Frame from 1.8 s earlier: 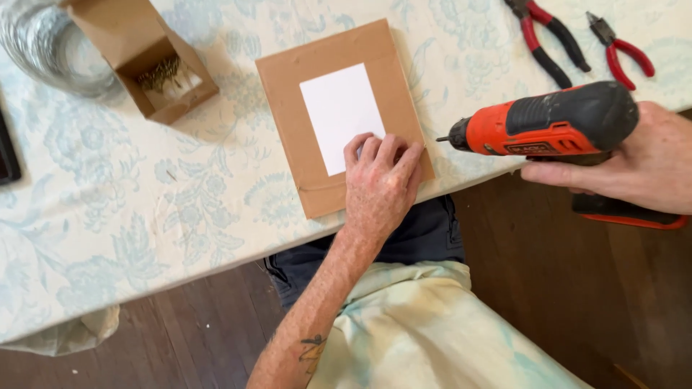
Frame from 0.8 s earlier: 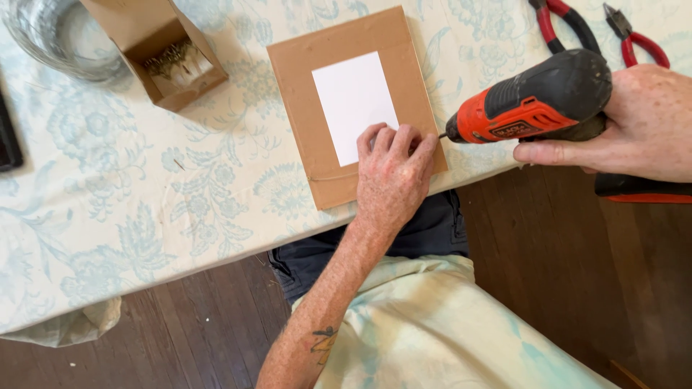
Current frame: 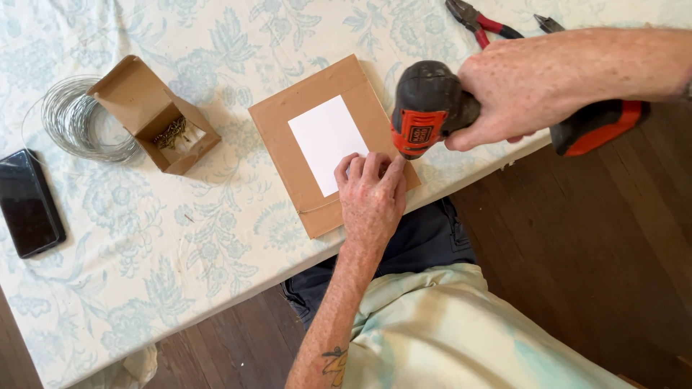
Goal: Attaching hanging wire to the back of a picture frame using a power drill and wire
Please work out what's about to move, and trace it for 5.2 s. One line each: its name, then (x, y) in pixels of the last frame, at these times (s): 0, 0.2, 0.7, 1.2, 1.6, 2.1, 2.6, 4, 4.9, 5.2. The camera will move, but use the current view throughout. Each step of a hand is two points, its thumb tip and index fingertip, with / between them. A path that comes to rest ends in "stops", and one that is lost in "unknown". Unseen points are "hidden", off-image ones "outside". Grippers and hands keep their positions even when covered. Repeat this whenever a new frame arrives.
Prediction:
orange and black cordless drill: (443, 110) (443, 108) (446, 108) (442, 117) (439, 113) (439, 113) (434, 112) (430, 118) stops
left hand: (390, 168)/(400, 158) (390, 168)/(399, 159) (399, 161)/(400, 161) (395, 160)/(398, 160) (395, 160)/(398, 160) (396, 161)/(398, 160) (427, 182)/(400, 164) stops
right hand: (448, 148)/(509, 133) (449, 143)/(503, 126) (454, 144)/(505, 121) (448, 155)/(495, 146) (456, 148)/(501, 130) (457, 148)/(499, 127) (450, 147)/(485, 136) (450, 150)/(496, 136) stops

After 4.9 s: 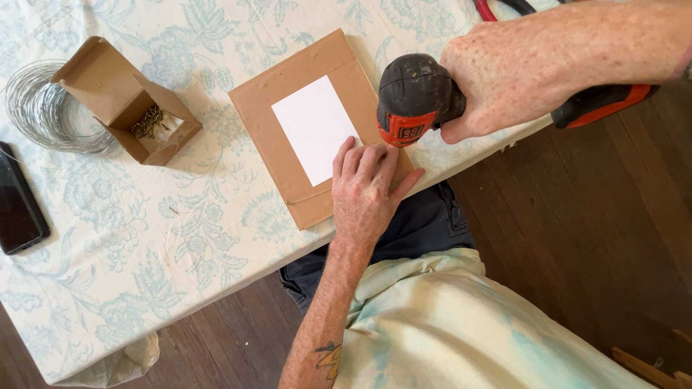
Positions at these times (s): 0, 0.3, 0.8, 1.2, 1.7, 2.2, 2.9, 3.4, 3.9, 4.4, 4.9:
orange and black cordless drill: (426, 99) (428, 99) (425, 96) (423, 98) (425, 99) (424, 101) (426, 105) (426, 111) (437, 85) (311, 161) (317, 154)
left hand: (421, 166)/(393, 151) (421, 166)/(388, 149) (414, 180)/(387, 148) (413, 179)/(385, 153) (412, 176)/(389, 153) (413, 177)/(390, 153) (413, 177)/(389, 157) (413, 176)/(389, 156) (387, 186)/(373, 175) (294, 211)/(252, 197) (285, 212)/(244, 196)
right hand: (450, 134)/(496, 115) (449, 135)/(493, 116) (445, 137)/(491, 118) (443, 138)/(482, 118) (445, 140)/(495, 125) (442, 140)/(491, 117) (450, 142)/(496, 119) (453, 142)/(497, 120) (455, 122)/(409, 104) (325, 201)/(307, 183) (329, 193)/(310, 161)

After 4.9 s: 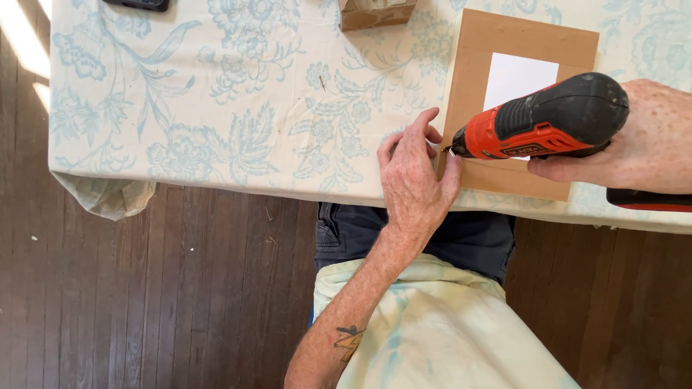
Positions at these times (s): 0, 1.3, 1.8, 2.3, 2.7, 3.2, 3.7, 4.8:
orange and black cordless drill: (551, 124) hidden hidden (526, 126) (690, 46) outside outside outside
left hand: (450, 156)/(436, 115) (452, 154)/(426, 100) (453, 153)/(426, 100) (450, 156)/(427, 102) (468, 182)/(454, 137) (474, 178)/(489, 134) (462, 190)/(507, 143) (475, 191)/(490, 150)

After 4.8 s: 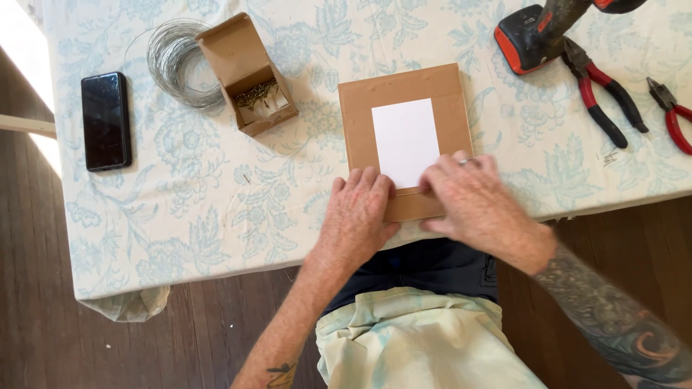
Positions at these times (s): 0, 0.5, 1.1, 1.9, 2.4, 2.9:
wooden picture frame with rainbow print and brown paper back: (408, 143) (408, 143) (422, 83) outside outside outside
left hand: (392, 233)/(388, 198) (358, 236)/(333, 192) (350, 139)/(313, 90) outside outside outside
right hand: (423, 233)/(427, 195) (476, 215)/(488, 156) (543, 79)/(517, 53) outside outside outside

